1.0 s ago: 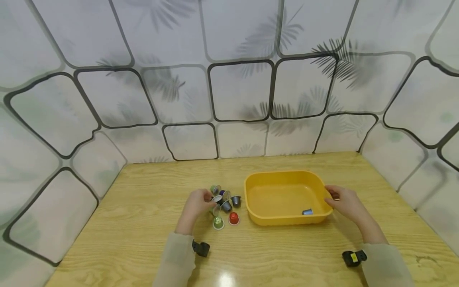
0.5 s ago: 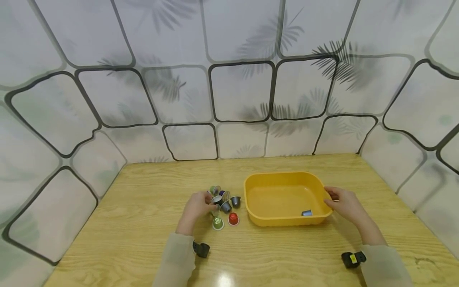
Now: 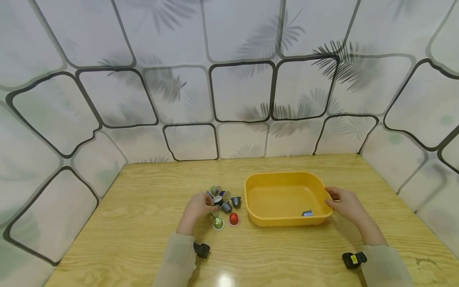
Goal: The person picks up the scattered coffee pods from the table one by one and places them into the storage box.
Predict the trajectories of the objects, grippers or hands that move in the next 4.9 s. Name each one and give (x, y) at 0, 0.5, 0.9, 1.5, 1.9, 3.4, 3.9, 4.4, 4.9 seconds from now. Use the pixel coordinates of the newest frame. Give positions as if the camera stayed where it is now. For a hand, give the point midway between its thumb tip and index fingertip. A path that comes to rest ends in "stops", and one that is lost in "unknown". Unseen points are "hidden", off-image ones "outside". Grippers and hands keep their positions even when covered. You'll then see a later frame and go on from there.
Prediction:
olive green coffee pod: (215, 212) (215, 212) (215, 212) (215, 211) (215, 210) (211, 199) (212, 196) (214, 194) (228, 193)
left hand: (215, 206) (215, 209) (215, 210) (216, 211) (214, 210) (214, 200) (216, 196) (219, 195) (232, 191)

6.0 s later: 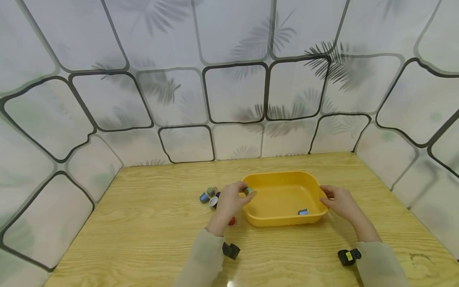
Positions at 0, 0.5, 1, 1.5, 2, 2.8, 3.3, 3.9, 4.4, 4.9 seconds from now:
olive green coffee pod: (249, 191) (257, 189) (261, 178) (267, 165) (275, 154) (283, 157) (291, 167) (296, 178) (298, 185) (299, 189)
left hand: (251, 191) (260, 188) (266, 178) (271, 166) (278, 154) (285, 160) (292, 170) (297, 181) (299, 189) (299, 191)

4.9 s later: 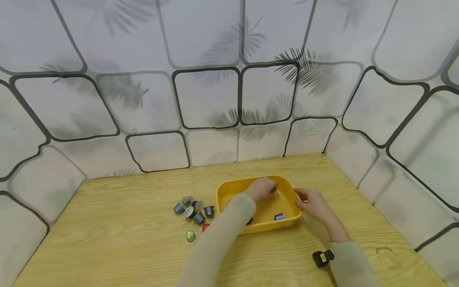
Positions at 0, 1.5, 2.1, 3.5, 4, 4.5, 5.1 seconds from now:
left hand: (275, 194) (273, 194) (274, 192) (274, 190) (273, 176) (267, 164) (264, 167)

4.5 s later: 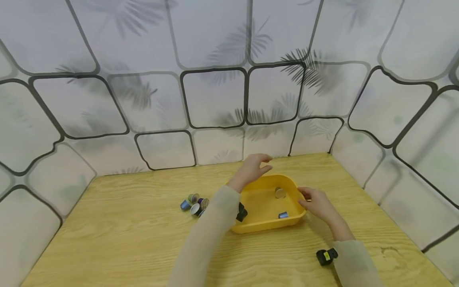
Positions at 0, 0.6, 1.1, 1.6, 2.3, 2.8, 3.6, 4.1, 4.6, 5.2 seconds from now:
left hand: (273, 163) (269, 166) (261, 176) (248, 184) (226, 190) (218, 197) (218, 208) (218, 215) (217, 219) (217, 223)

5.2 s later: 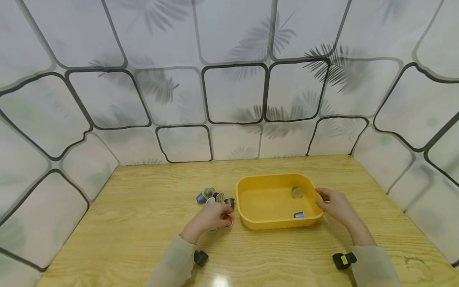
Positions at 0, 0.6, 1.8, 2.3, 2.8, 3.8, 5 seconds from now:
red coffee pod: (227, 221) (227, 220) (227, 220) (226, 217) (227, 214) (227, 206) (250, 198)
left hand: (232, 218) (231, 221) (229, 219) (229, 217) (228, 214) (229, 208) (252, 197)

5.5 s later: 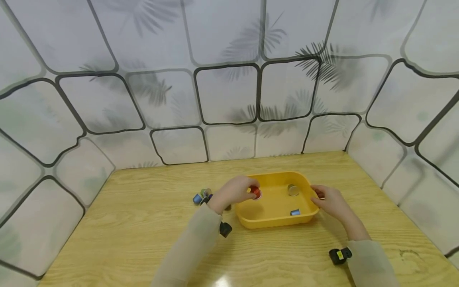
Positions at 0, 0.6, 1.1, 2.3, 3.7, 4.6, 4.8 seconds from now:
red coffee pod: (255, 192) (268, 180) (274, 173) (280, 183) (281, 191) stops
left hand: (259, 193) (271, 180) (277, 173) (282, 186) (284, 191) stops

